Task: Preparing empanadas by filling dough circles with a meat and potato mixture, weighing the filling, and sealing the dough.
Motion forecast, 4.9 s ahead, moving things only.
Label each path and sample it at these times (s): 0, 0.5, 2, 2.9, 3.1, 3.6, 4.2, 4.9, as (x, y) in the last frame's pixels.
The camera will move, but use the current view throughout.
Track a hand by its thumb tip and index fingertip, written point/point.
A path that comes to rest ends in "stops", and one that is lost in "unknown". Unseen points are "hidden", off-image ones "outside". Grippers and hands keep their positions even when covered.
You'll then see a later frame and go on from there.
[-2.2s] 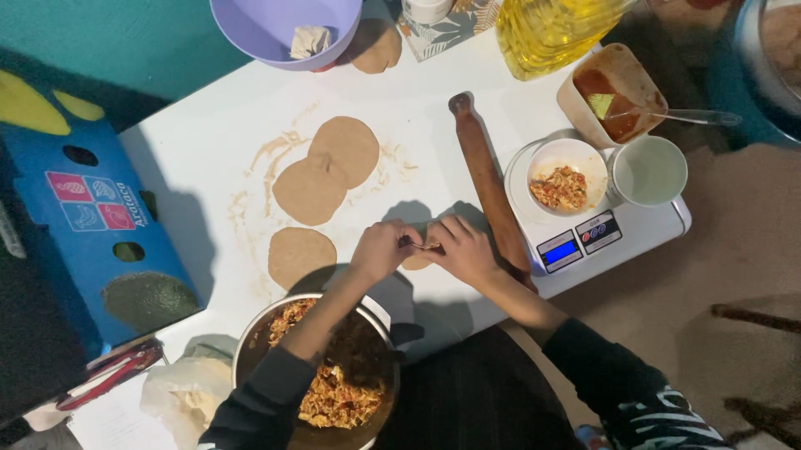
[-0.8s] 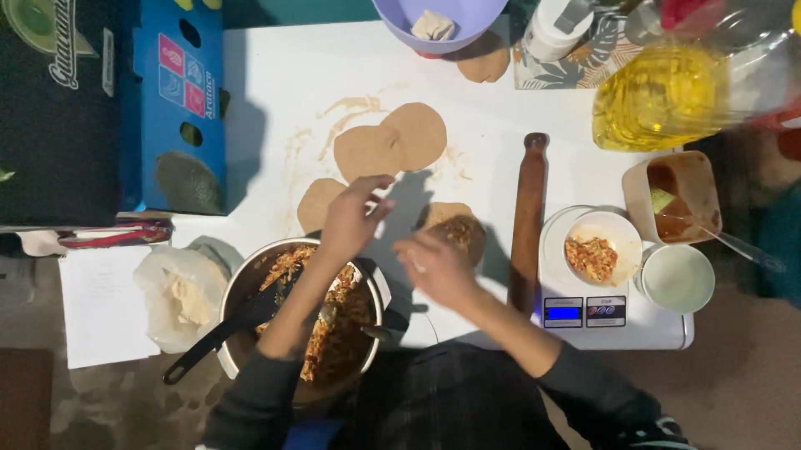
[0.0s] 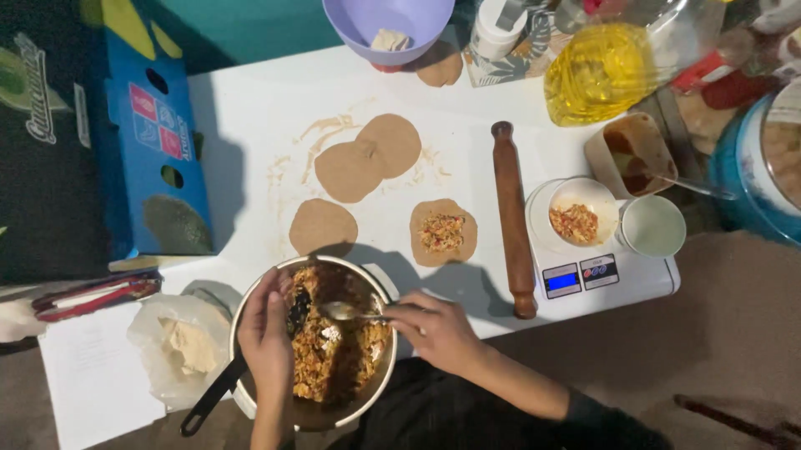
metal spoon with black handle: (373, 315) (505, 248) (493, 242) (477, 254) (419, 294) (403, 321) (660, 262) (629, 230)
left hand: (274, 294)/(274, 272) (440, 254)/(426, 212) (443, 262)/(439, 216) (356, 269)/(335, 221) (274, 309)/(236, 274) (288, 324)/(251, 286) (510, 251)/(500, 214) (560, 241)/(558, 205)
right hand: (397, 328)/(387, 315) (510, 260)/(510, 250) (502, 253)/(500, 248) (497, 262)/(491, 253) (449, 306)/(443, 288) (437, 337)/(412, 316) (674, 280)/(673, 263) (649, 237)/(644, 227)

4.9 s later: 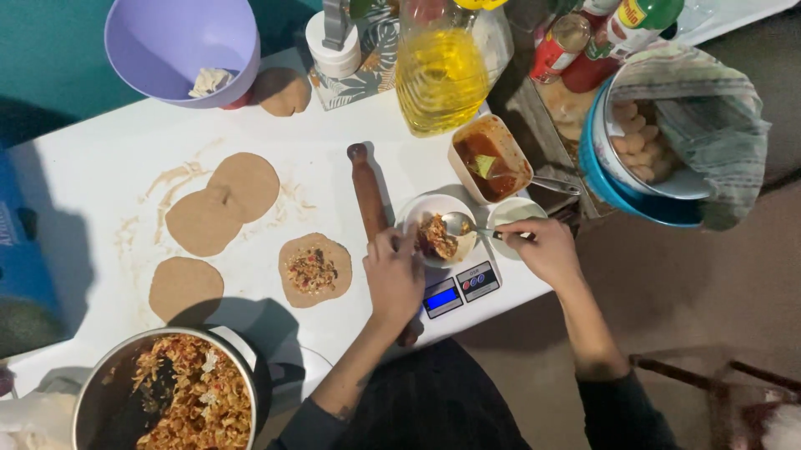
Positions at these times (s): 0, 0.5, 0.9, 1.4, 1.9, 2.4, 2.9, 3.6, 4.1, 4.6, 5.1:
metal spoon with black handle: (488, 231) (479, 234) (481, 233) (481, 225) (482, 225) (459, 244) (253, 410) (444, 282) (483, 246) (490, 242) (505, 226)
left hand: (418, 256)/(409, 220) (434, 249)/(420, 219) (440, 272)/(413, 223) (443, 268)/(416, 226) (444, 266)/(417, 210) (272, 340)/(238, 297) outside/(74, 448) (256, 375)/(235, 339) (462, 268)/(429, 183) (454, 264)/(431, 177) (452, 270)/(427, 179)
right hand: (505, 237)/(501, 227) (497, 241)/(491, 231) (493, 239)/(489, 230) (512, 215)/(498, 222) (534, 223)/(525, 227) (516, 235)/(507, 240) (275, 429)/(283, 426) (462, 292)/(473, 296) (492, 253)/(503, 253) (508, 252)/(519, 244) (516, 234)/(530, 232)

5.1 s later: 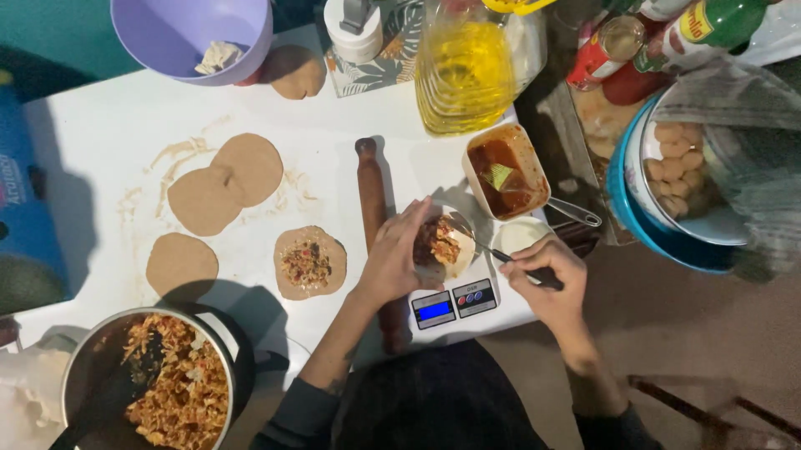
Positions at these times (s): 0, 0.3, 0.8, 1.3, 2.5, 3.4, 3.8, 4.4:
metal spoon with black handle: (501, 256) (498, 244) (495, 242) (490, 247) (223, 399) (326, 321) (363, 287) (335, 293)
left hand: (440, 292)/(424, 196) (443, 298)/(424, 201) (459, 299)/(411, 217) (447, 273)/(413, 215) outside (108, 445)/(45, 425) (299, 343)/(270, 309) (292, 324)/(261, 294)
right hand: (511, 267)/(526, 268) (510, 247)/(520, 248) (521, 239)/(529, 241) (502, 247)/(510, 252) (253, 386)/(263, 382) (361, 319)/(362, 316) (380, 313)/(372, 294) (346, 306)/(339, 290)

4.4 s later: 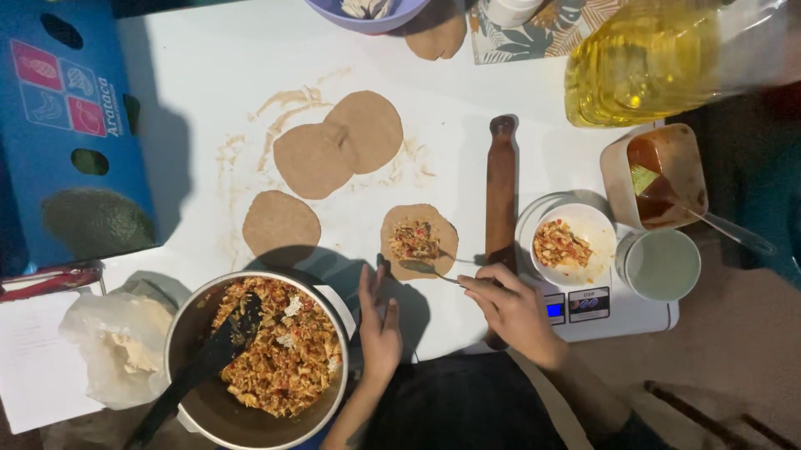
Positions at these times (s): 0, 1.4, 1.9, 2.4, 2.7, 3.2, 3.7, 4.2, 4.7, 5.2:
metal spoon with black handle: (456, 281) (447, 281) (457, 254) (449, 287) (458, 283) (442, 288) (480, 285) (517, 279) (599, 257) (602, 260)
left hand: (392, 303)/(364, 267) (396, 305)/(363, 269) (395, 307)/(365, 272) (388, 315)/(360, 282) (386, 327)/(373, 293) (366, 329)/(359, 299) (380, 332)/(377, 304) (392, 324)/(392, 297) (407, 301)/(403, 267) (417, 303)/(407, 271)
right hand: (466, 296)/(461, 279) (458, 297)/(451, 282) (462, 275)/(457, 261) (462, 299)/(457, 283) (468, 293)/(462, 279) (453, 301)/(448, 285) (495, 295)/(485, 284) (525, 302)/(520, 284) (595, 274)/(625, 269) (675, 275)/(684, 255)

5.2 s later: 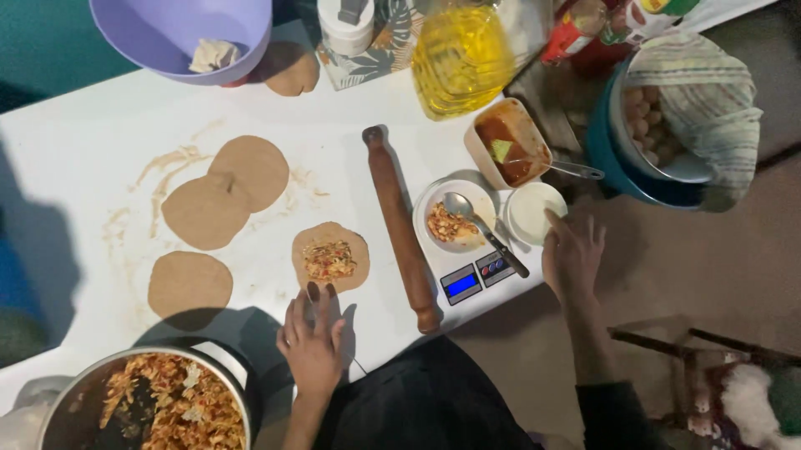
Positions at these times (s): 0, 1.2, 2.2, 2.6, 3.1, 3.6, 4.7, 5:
left hand: (341, 320)/(323, 292) (319, 348)/(309, 322) (302, 376)/(302, 347) (303, 373)/(305, 347) (308, 373)/(309, 347) (305, 375)/(308, 349) stops
right hand: (555, 226)/(555, 207) (572, 210)/(580, 211) (313, 321)/(307, 288) (344, 325)/(347, 291) (354, 308)/(361, 277) (352, 301)/(360, 268) (323, 319)/(327, 288) (351, 296)/(366, 265)

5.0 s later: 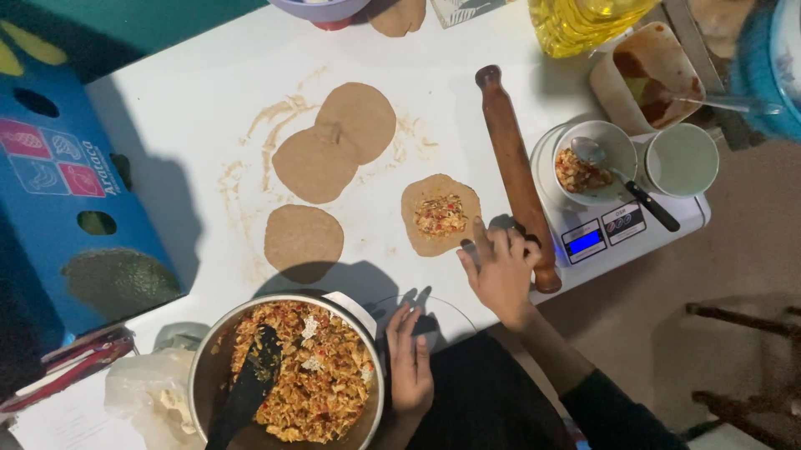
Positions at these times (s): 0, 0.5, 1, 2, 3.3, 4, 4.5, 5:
dough circle with filling: (441, 215) (441, 215) (441, 215) (440, 216) (444, 234) stops
left hand: (420, 336)/(418, 310) (426, 288)/(417, 264) (478, 268)/(478, 236) (410, 200)/(408, 197) (427, 268)/(437, 249) (430, 274)/(439, 253) (436, 285)/(436, 253) (409, 287)/(402, 258)
right hand: (462, 255)/(478, 222) (484, 234)/(492, 227) (511, 179)/(512, 183) (445, 198)/(434, 182) (469, 250)/(458, 246) (471, 259)/(456, 247) (464, 267)/(446, 248) (444, 275)/(429, 253)

